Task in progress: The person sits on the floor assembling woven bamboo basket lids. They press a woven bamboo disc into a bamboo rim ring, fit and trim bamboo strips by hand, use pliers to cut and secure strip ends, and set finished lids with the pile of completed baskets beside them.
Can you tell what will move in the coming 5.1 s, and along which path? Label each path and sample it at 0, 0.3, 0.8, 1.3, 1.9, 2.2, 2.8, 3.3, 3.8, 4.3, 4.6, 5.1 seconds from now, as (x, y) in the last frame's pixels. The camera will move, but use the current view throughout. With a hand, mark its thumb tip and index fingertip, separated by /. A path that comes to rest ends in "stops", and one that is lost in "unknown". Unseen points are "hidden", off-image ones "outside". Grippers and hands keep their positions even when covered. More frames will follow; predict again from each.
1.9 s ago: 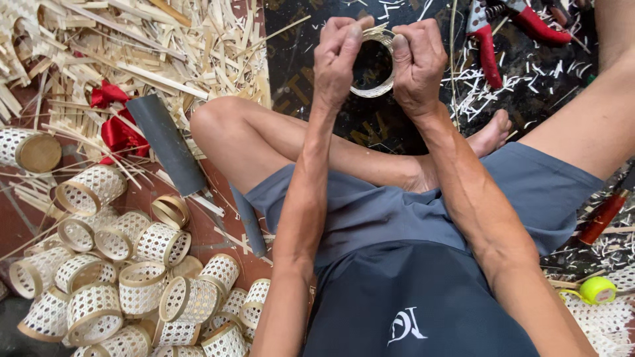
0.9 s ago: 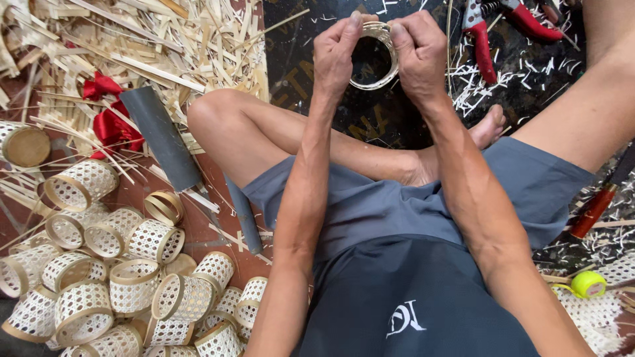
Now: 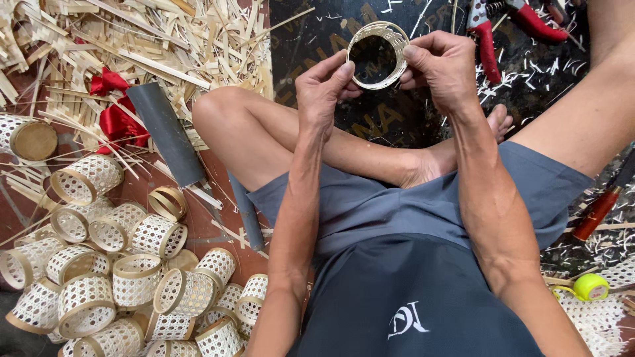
woven bamboo basket cylinder: (378, 56) (373, 69) (374, 75) (389, 40) (375, 57) (374, 55) (385, 52) (385, 53) (378, 57) (376, 55) (381, 80) (399, 115)
left hand: (348, 64)/(348, 50) (351, 51)/(355, 22) (360, 43)/(359, 41) (379, 15)/(373, 22) (361, 29)/(357, 38) (364, 26)/(361, 36) (373, 25)/(372, 33) (373, 23)/(371, 31) (367, 33)/(363, 39) (368, 26)/(366, 35) (359, 68)/(367, 42) (388, 103)/(397, 81)
right hand: (409, 48)/(407, 50) (378, 49)/(388, 20) (392, 55)/(395, 25) (404, 19)/(406, 6) (383, 28)/(386, 23) (381, 27)/(385, 19) (407, 35)/(407, 16) (400, 35)/(402, 18) (382, 29)/(389, 24) (385, 22)/(388, 14) (481, 26)/(477, 9) (439, 95)/(441, 67)

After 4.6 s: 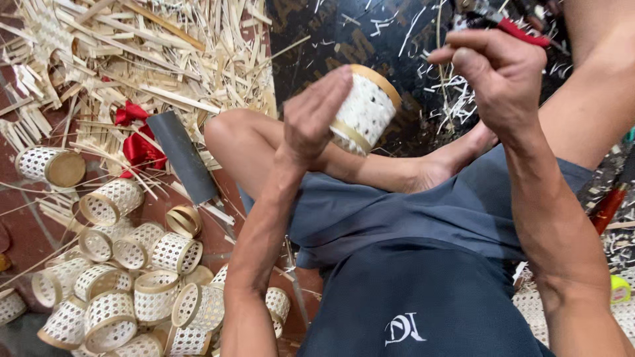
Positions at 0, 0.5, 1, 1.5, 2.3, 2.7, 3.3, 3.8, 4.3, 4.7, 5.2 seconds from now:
woven bamboo basket cylinder: (363, 109) (378, 145) (366, 192) (369, 194) (339, 140) (355, 142) (371, 98) stops
left hand: (341, 99)/(345, 76) (368, 133)/(373, 113) (370, 167)/(375, 138) (363, 167)/(380, 140) (313, 124)/(322, 102) (336, 128)/(328, 101) (350, 77)/(351, 83) (349, 75)/(348, 81) (349, 72)/(348, 72) (352, 76)/(350, 70) (356, 78)/(349, 79)
right hand: (454, 53)/(448, 37) (415, 123)/(414, 98) (391, 151)/(389, 130) (390, 164)/(377, 149) (389, 157)/(398, 130) (398, 139)/(406, 124) (382, 72)/(390, 75) (379, 76)/(391, 79) (384, 77)/(385, 79) (379, 73)/(390, 75) (380, 78)/(391, 83)

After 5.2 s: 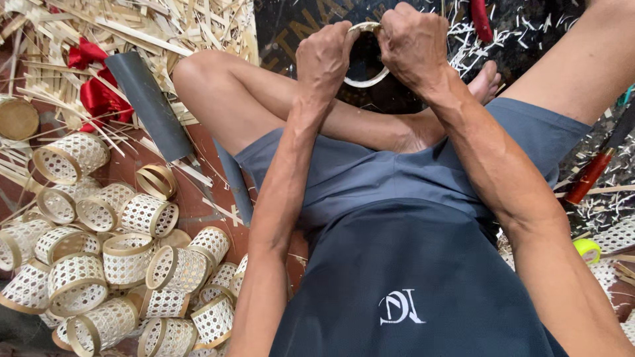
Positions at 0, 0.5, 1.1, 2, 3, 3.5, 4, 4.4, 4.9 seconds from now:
woven bamboo basket cylinder: (364, 55) (359, 68) (364, 72) (373, 64) (375, 47) (378, 54) (378, 54) (377, 53) (377, 48)
left hand: (354, 30)/(346, 30) (348, 38)/(344, 42) (356, 43)/(350, 42) (359, 39)/(350, 45) (354, 48)/(345, 28) (356, 56)/(351, 39) (350, 76)/(343, 60) (332, 71)/(331, 59) (350, 70)/(347, 56)
right hand: (381, 31)/(392, 37) (357, 40)/(357, 37) (359, 45)/(371, 41) (386, 76)/(401, 65) (404, 34)/(402, 20) (396, 50)/(405, 24) (405, 22)/(402, 25) (426, 36)/(422, 47) (407, 38)/(406, 32)

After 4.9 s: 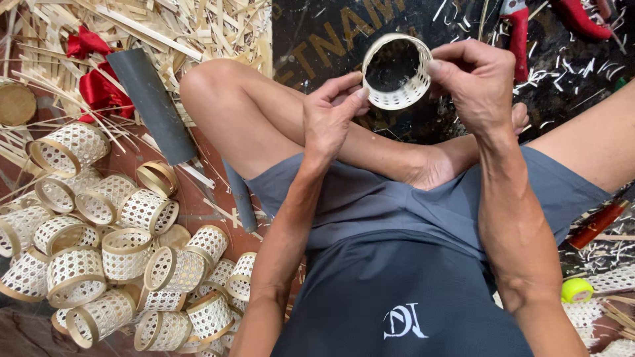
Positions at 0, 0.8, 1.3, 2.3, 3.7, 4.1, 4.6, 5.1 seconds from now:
woven bamboo basket cylinder: (397, 71) (400, 59) (391, 81) stops
left hand: (364, 89)/(362, 72) (363, 66)/(359, 48) (341, 73)/(339, 55) (323, 68)/(329, 51) (324, 51)/(326, 37) (287, 61)/(286, 44) (311, 41)/(305, 23) (297, 52)/(292, 32)
right hand: (432, 64)/(431, 56) (431, 73)/(437, 52) (481, 43)/(493, 46) outside outside outside outside outside

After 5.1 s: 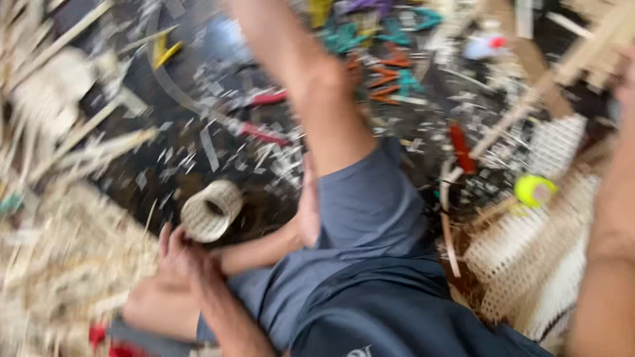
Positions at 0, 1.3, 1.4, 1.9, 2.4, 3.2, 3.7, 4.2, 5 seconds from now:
long bamboo strip: hidden (33, 295) (36, 308) (51, 341) (55, 191) (123, 121) (145, 172) (102, 136) (83, 127)
short bamboo strip: hidden hidden hidden hidden hidden (201, 147) (207, 192) hidden hidden
left hand: (173, 227)/(161, 221) (118, 291)/(109, 274) (109, 300)/(99, 288) (45, 328)/(26, 324) (142, 180)/(132, 163) (137, 119)/(137, 99) (63, 138)/(73, 145) (72, 125)/(83, 137) (77, 121)/(84, 133)
right hand: (609, 27)/(612, 28) (225, 288)/(214, 281) (219, 288)/(212, 280) (371, 38)/(371, 46) outside (246, 167)/(229, 152) (145, 192)/(162, 189) (111, 150)/(106, 146) (123, 137)/(120, 143)

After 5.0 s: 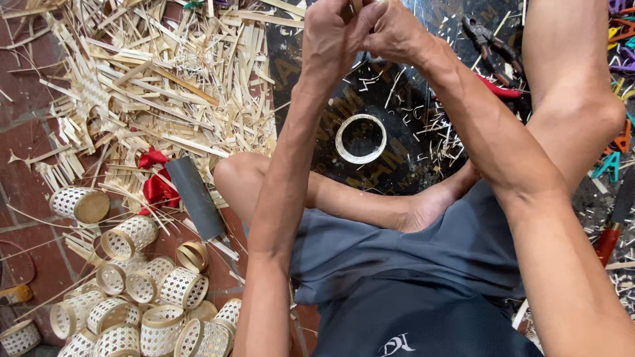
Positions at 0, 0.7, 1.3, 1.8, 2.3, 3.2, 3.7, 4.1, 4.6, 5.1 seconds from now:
red-handled pruning shears: (488, 87) (488, 87) (488, 87) (451, 96) (448, 84) (471, 99) (460, 97) (457, 98) (431, 123) (431, 123)
long bamboo strip: (355, 8) outside outside (300, 4) outside (437, 15) (433, 51) (502, 35) (526, 8) (416, 31)
short bamboo strip: hidden hidden hidden (328, 87) outside (411, 52) (403, 77) (390, 84) (395, 46) (395, 46)
left hand: (384, 2)/(363, 14) outside outside (297, 40)/(297, 21) (275, 46)/(271, 28) (386, 37)/(382, 29) (390, 66)/(386, 61) (373, 72)/(373, 65) (342, 24)/(340, 2) outside
right hand: (356, 40)/(347, 43) (344, 30)/(348, 30) (330, 73)/(332, 49) (435, 92)/(453, 95) outside (449, 125)/(450, 113) (436, 127)/(446, 108) (438, 115)/(448, 119) (557, 7)/(521, 4) (413, 30)/(405, 40)

